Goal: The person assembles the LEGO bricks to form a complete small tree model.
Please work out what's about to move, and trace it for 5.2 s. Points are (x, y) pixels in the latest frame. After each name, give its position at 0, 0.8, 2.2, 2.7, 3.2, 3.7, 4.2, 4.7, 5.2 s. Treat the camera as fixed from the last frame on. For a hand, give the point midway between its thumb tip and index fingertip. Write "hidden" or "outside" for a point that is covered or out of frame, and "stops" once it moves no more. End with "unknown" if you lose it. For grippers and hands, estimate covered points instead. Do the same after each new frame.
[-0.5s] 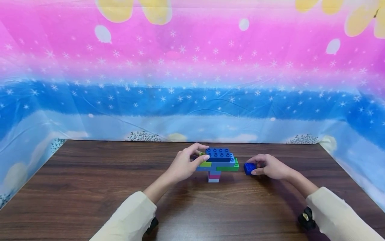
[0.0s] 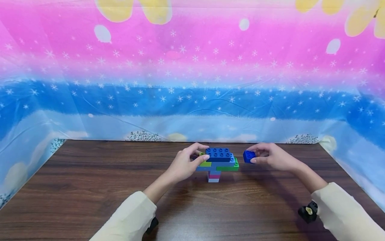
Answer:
small dark blue square brick: (249, 157) (230, 146) (219, 149) stops
right hand: (243, 154) (225, 144) (213, 148) (213, 148) (213, 148) (213, 148) (213, 148) (218, 151) (224, 158)

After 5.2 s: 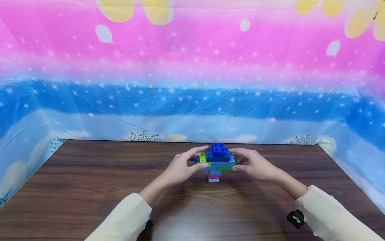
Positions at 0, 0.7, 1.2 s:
small dark blue square brick: (218, 149) (209, 144) (208, 153)
left hand: (203, 153) (191, 160) (189, 166)
right hand: (224, 158) (221, 163) (220, 169)

